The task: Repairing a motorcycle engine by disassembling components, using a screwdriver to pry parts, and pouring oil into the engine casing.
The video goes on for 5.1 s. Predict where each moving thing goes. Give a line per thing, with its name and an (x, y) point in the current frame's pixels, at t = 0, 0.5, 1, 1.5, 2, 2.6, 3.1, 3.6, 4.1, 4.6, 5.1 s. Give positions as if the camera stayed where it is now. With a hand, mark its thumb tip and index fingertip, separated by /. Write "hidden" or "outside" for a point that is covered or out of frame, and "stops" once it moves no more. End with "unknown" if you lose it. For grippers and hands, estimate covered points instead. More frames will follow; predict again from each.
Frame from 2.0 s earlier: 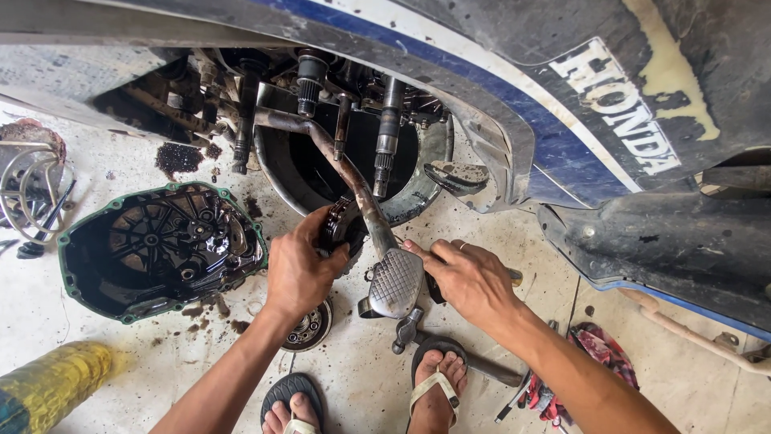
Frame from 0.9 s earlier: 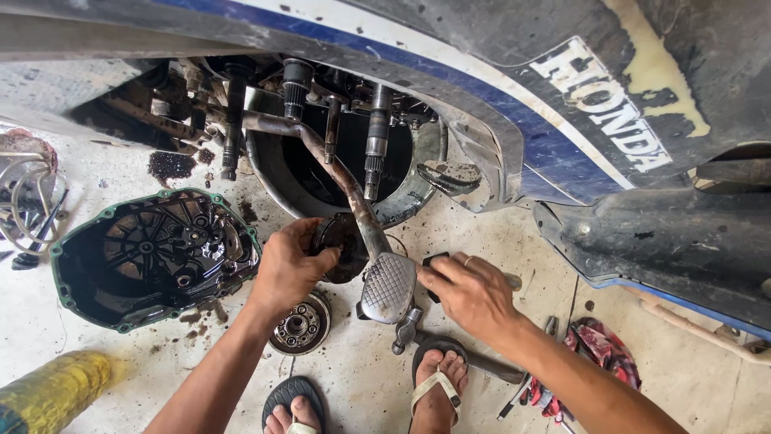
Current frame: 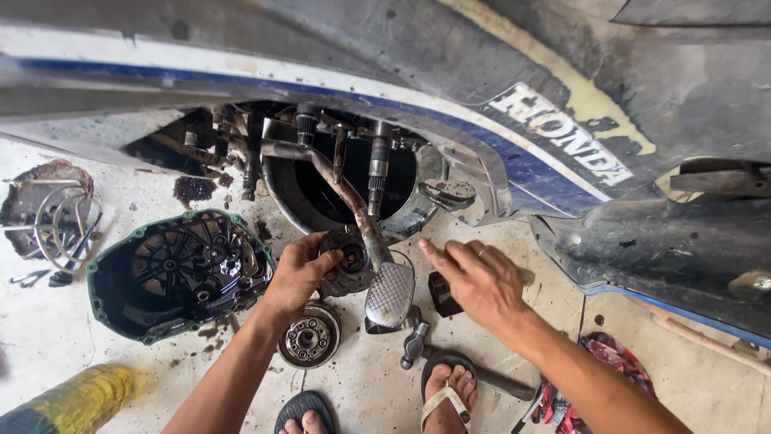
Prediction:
round dark metal clutch assembly: (346, 258) (340, 232) (341, 239) (346, 248) (348, 258) (348, 260) (350, 258) (346, 263) (351, 282) (350, 275) (340, 261)
screwdriver with worn yellow-grey handle: (482, 268) (467, 284) (466, 279) (463, 261) (464, 275) (473, 285) (469, 302) (446, 265) (440, 270) (455, 309) (470, 276)
left hand: (344, 254)/(345, 238) (348, 262)/(338, 221) (354, 265)/(340, 230) (355, 269)/(347, 236) (347, 262)/(342, 236) (354, 270)/(349, 237) (351, 280)/(346, 240) (353, 273)/(349, 254) (347, 305)/(357, 264) (341, 301)/(355, 252) (343, 286)/(337, 236)
right hand: (448, 257)/(431, 246) (445, 284)/(415, 261) (444, 283)/(424, 274) (442, 264)/(415, 248) (448, 285)/(420, 271) (456, 290)/(422, 273) (453, 319)/(440, 303) (429, 278)/(436, 282) (426, 278)/(432, 282) (430, 308)/(417, 292) (458, 253)/(448, 242)

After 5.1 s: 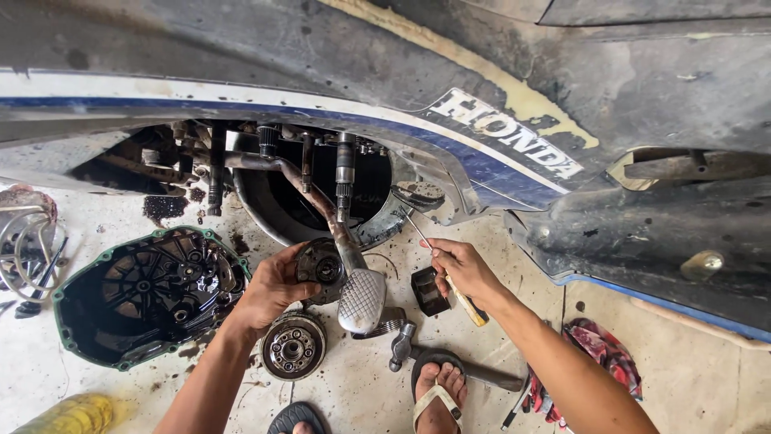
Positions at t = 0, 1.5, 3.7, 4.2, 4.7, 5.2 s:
round dark metal clutch assembly: (320, 269) (314, 265) outside outside (116, 433) (334, 200)
screwdriver with worn yellow-grey handle: (447, 274) (472, 255) (454, 231) stops
plastic bottle of yellow liquid: (70, 418) (70, 418) (70, 418) (117, 426) (305, 411) (456, 300)
left hand: (324, 293)/(317, 244) (318, 280)/(303, 240) outside outside outside/(86, 417) (346, 200)/(329, 192)
right hand: (438, 252)/(428, 241) (466, 261)/(451, 247) outside/(205, 415) outside/(85, 409) outside/(269, 393) (437, 311)/(426, 259)

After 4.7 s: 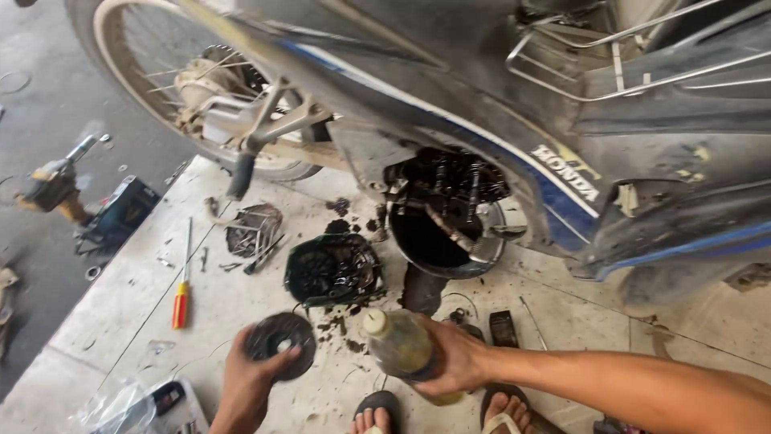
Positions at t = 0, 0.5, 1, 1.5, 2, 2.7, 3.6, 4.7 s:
round dark metal clutch assembly: (282, 345) (444, 250) (469, 247) (469, 250) (467, 248) (469, 245) (459, 250) (460, 244)
plastic bottle of yellow liquid: (413, 354) (529, 347) (538, 331) (542, 330) (539, 328) (541, 329) (540, 324) (532, 324)
left hand: (293, 359)/(268, 329) (452, 251)/(441, 243) (472, 241)/(462, 238) (473, 238)/(462, 242) (474, 239)/(461, 240) (474, 260)/(463, 235) (466, 237)/(452, 242) (457, 246)/(453, 232)
right hand: (416, 386)/(397, 330) (512, 345)/(508, 308) (506, 316)/(526, 291) (512, 314)/(528, 292) (510, 312)/(523, 290) (514, 314)/(530, 290) (507, 302)/(528, 283) (509, 309)/(524, 287)

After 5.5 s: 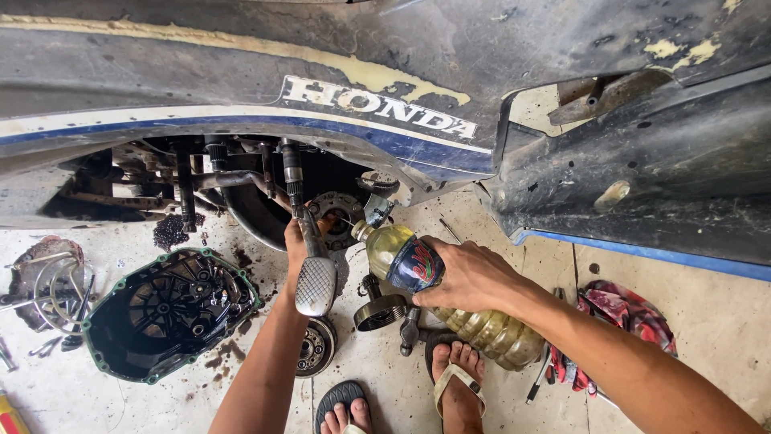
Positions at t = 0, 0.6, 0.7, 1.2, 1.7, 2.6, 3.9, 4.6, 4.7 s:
round dark metal clutch assembly: (334, 219) (337, 212) (334, 212) (321, 210) (328, 216) (333, 214) (337, 210) (325, 211) (325, 209)
left hand: (328, 222)/(322, 218) (336, 231)/(326, 195) (329, 227)/(326, 195) (305, 217)/(299, 203) (323, 225)/(317, 202) (334, 222)/(326, 200) (342, 218)/(320, 192) (332, 220)/(319, 199) (333, 219)/(320, 201)
right hand: (411, 299)/(428, 248) (430, 292)/(429, 247) (432, 294)/(430, 246) (426, 293)/(428, 242) (418, 291)/(421, 242) (411, 298)/(426, 244) (420, 290)/(434, 244) (410, 290)/(424, 249) (410, 294)/(416, 257)

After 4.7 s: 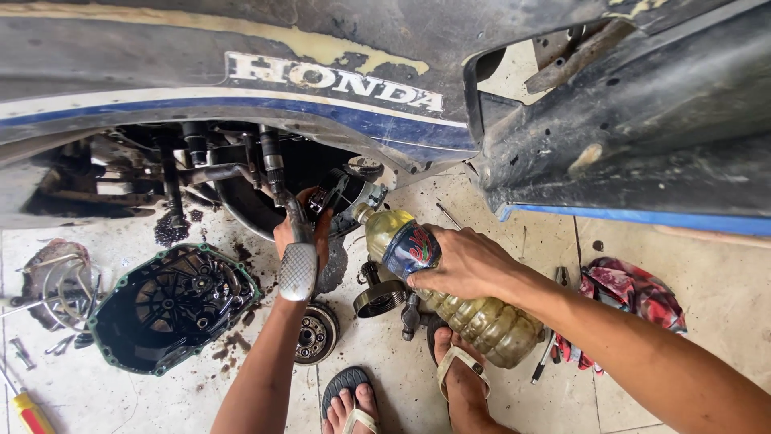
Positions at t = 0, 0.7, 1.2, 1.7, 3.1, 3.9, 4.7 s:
round dark metal clutch assembly: (323, 203) (316, 220) (319, 221) (322, 222) (331, 220) (328, 211) (325, 210)
plastic bottle of yellow liquid: (447, 283) (453, 304) (454, 304) (455, 304) (457, 307) (473, 303) (467, 310)
left hand: (331, 212)/(317, 195) (326, 232)/(316, 216) (325, 234)/(310, 219) (327, 232)/(316, 217) (312, 211)/(320, 221) (313, 225)/(311, 211) (312, 209)/(315, 207)
right hand: (411, 284)/(417, 246) (417, 297)/(430, 246) (415, 295)/(427, 247) (412, 293)/(425, 246) (410, 302)/(421, 252) (427, 296)/(432, 255) (424, 307)/(429, 270)

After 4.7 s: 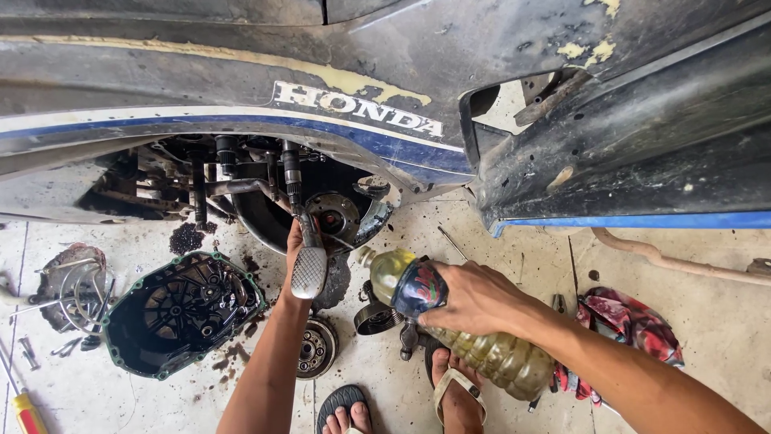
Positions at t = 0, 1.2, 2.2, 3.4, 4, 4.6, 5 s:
round dark metal clutch assembly: (330, 221) (348, 225) (338, 217) (344, 212) stops
plastic bottle of yellow liquid: (458, 321) (472, 305) (451, 310) (470, 303) stops
left hand: (318, 219)/(321, 217) (320, 198)/(342, 200) (310, 200)/(323, 200) (367, 219)/(336, 201) (354, 207)/(340, 204) (349, 206)/(337, 207) (359, 205)/(340, 203)
right hand: (417, 315)/(424, 281) (436, 298)/(449, 257) (417, 299)/(423, 264) (431, 294)/(443, 249) (435, 289)/(445, 244) (424, 297)/(437, 254) (428, 299)/(444, 252)

